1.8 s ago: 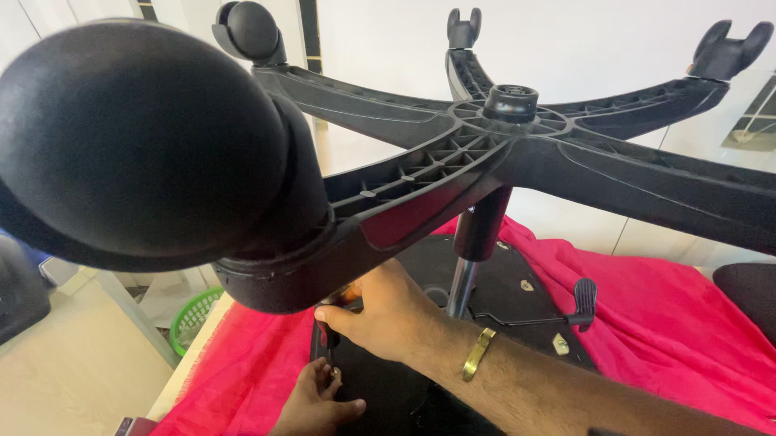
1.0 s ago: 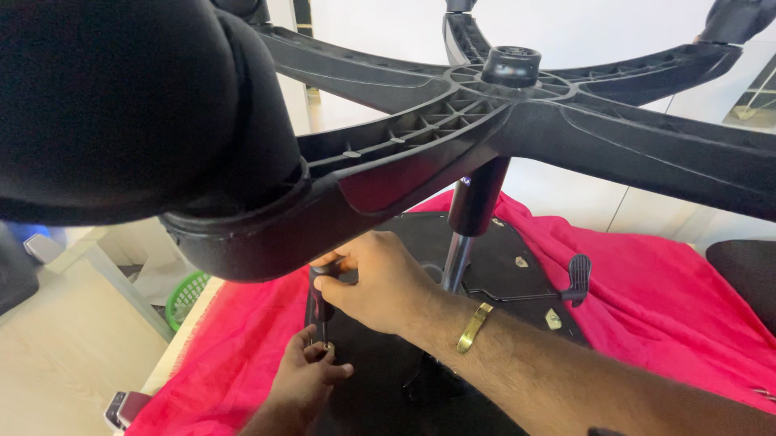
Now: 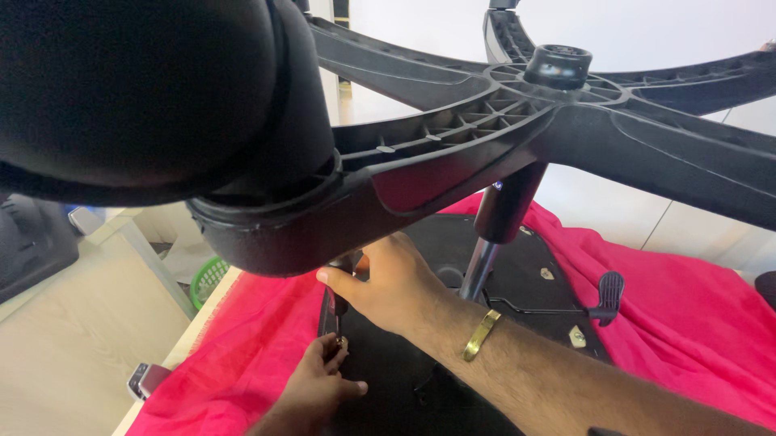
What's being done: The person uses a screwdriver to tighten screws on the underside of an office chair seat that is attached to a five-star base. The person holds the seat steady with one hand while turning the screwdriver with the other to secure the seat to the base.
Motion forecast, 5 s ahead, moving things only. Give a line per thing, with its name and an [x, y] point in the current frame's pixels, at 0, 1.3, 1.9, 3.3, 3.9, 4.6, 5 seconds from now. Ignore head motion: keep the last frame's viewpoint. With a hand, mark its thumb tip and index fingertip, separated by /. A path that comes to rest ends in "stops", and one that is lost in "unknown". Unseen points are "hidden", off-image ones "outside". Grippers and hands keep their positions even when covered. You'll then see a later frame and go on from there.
black-handled flathead screwdriver: [339, 299] [350, 304] [346, 304] [410, 350] [429, 420] outside [605, 397]
small metal screw: [342, 343] [349, 348] [343, 346] [340, 346] [432, 285] [421, 303] [464, 330]
left hand: [359, 389]/[334, 339] [351, 390]/[343, 346] [348, 380]/[352, 351] [336, 340]/[330, 335] [420, 284]/[423, 286] [422, 307]/[413, 305] [476, 325]/[478, 314]
right hand: [324, 275]/[329, 261] [341, 273]/[340, 260] [343, 289]/[347, 273] [435, 365]/[439, 345] outside/[466, 429] outside [541, 421]/[551, 416]

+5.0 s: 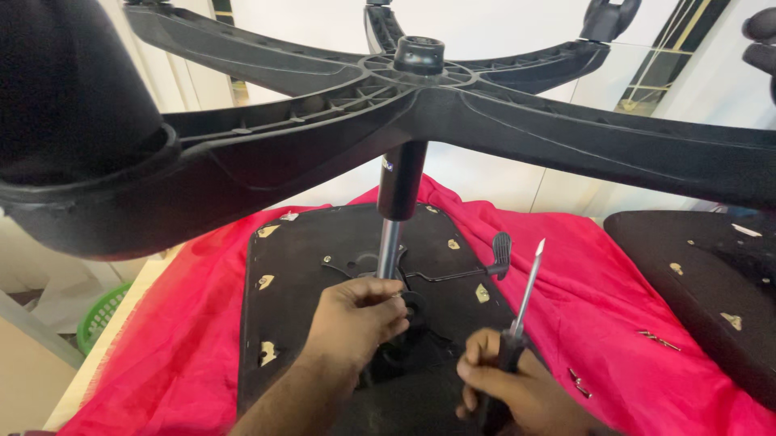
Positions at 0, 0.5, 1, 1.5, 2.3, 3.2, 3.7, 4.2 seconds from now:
black-handled flathead screwdriver: [514, 339] [517, 311] [562, 278] [539, 287] [630, 385] [550, 378] [566, 373] [559, 380]
small metal screw: [391, 307] [452, 332] [482, 294] [471, 303] [574, 373] hidden hidden hidden
left hand: [401, 300]/[402, 290] [452, 344]/[439, 304] [371, 327]/[356, 317] [368, 319]/[361, 323] [330, 384]/[316, 366] outside/[309, 390] [288, 422]/[240, 410] [257, 389]/[235, 384]
right hand: [467, 373]/[475, 367] [458, 336]/[447, 332] [507, 299]/[486, 291] [473, 312]/[477, 303] [592, 423]/[580, 383] [534, 383]/[535, 373] [545, 379]/[552, 358] [537, 387]/[542, 367]

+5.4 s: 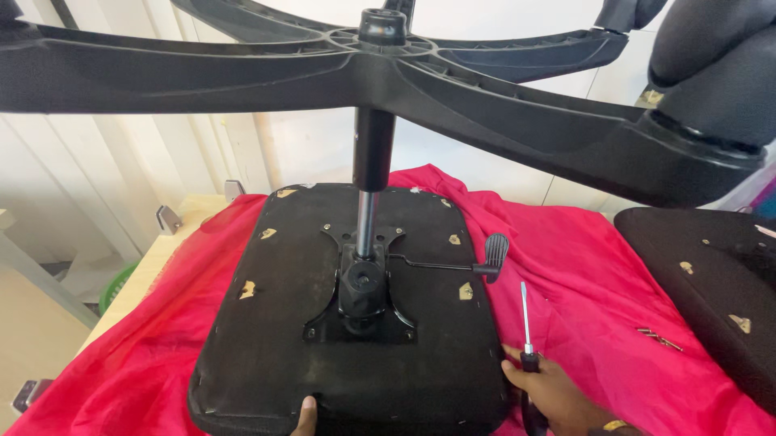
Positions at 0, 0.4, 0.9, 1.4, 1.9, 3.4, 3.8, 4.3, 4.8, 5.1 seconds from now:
black-handled flathead screwdriver: [530, 357] [517, 367] [506, 376] [511, 384] [506, 388] [538, 386] [547, 379] [554, 373] [554, 370] [562, 368]
left hand: [270, 355]/[251, 354] [278, 359]/[258, 356] [326, 363]/[301, 359] [360, 369]/[329, 361] [363, 370]/[329, 361] [376, 376]/[327, 371] [371, 382]/[318, 379] [374, 388]/[317, 388] [349, 394]/[287, 393] [367, 435]/[321, 397]
right hand: [505, 365]/[494, 351] [498, 383]/[486, 361] [487, 400]/[479, 373] [495, 410]/[488, 376] [494, 415]/[486, 380] [528, 414]/[528, 406] [544, 409]/[523, 383] [549, 401]/[531, 380] [550, 399]/[538, 385] [552, 386]/[536, 373]

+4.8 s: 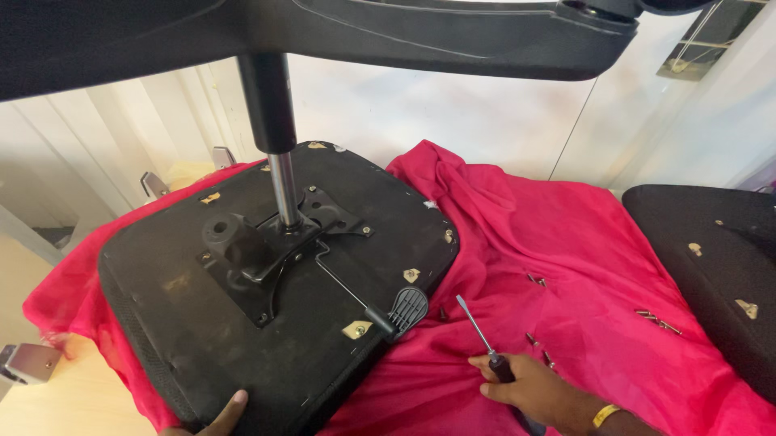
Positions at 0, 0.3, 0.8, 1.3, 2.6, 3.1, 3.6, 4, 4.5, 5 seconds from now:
black-handled flathead screwdriver: [497, 361] [503, 359] [494, 309] [412, 332] [384, 331] [388, 321] [387, 315] [347, 294] [358, 270] [357, 272]
left hand: [256, 371]/[197, 365] [274, 413]/[228, 372] [347, 389]/[349, 349] [340, 390]/[345, 342] [303, 412]/[328, 350] [336, 400]/[344, 339] [343, 402]/[353, 338] [362, 369]/[354, 341] [365, 360]/[359, 339] [361, 367]/[358, 340]
right hand: [487, 391]/[479, 375] [487, 378]/[477, 362] [476, 339]/[483, 328] [444, 361]/[417, 313] [401, 337]/[404, 328] [407, 341]/[401, 309] [400, 329]/[390, 303] [335, 300]/[360, 290] [330, 266]/[364, 248] [326, 273]/[357, 260]

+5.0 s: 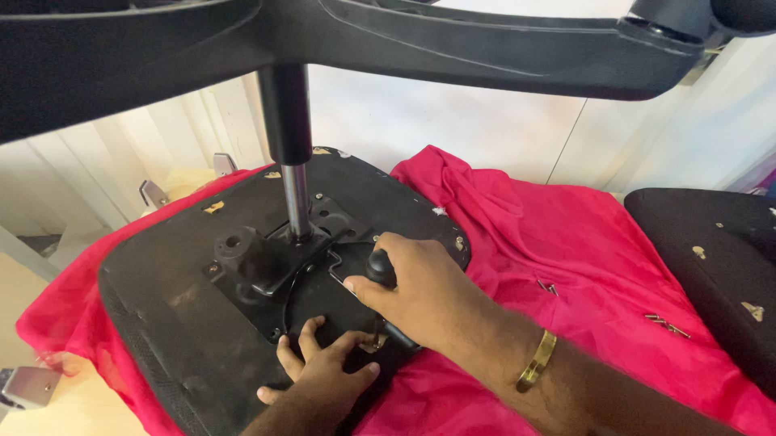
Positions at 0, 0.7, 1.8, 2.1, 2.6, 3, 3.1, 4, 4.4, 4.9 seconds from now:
black-handled flathead screwdriver: [381, 283] [392, 295] [392, 290] [392, 287] [390, 288] [377, 292] [381, 293] [382, 301] stops
left hand: [379, 377]/[373, 349] [375, 384]/[377, 350] [374, 380]/[377, 348] [373, 378]/[378, 349] [372, 380]/[376, 350] [376, 387]/[376, 351] [377, 387]/[376, 350] [375, 392]/[373, 348] stops
right hand: [350, 285]/[380, 271] [372, 277]/[390, 277] [378, 267]/[394, 225] [380, 262]/[390, 224] [379, 264]/[377, 232] [359, 273]/[357, 243] [360, 264]/[359, 238] [368, 273]/[386, 253] [367, 274]/[381, 262] [375, 276]/[378, 265]

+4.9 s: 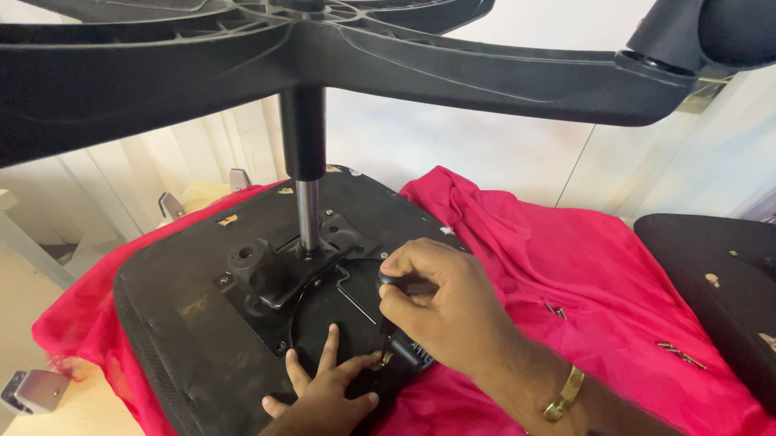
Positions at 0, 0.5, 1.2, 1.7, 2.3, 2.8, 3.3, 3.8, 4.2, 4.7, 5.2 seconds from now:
right hand: [383, 290]/[386, 279] [399, 283]/[416, 275] [394, 276]/[406, 263] [397, 277]/[393, 250] [386, 281]/[388, 250] [377, 286]/[398, 273] [379, 293]/[393, 279] [389, 287]/[404, 277] [383, 291]/[402, 283] [371, 290]/[387, 278] [384, 284]/[387, 252]

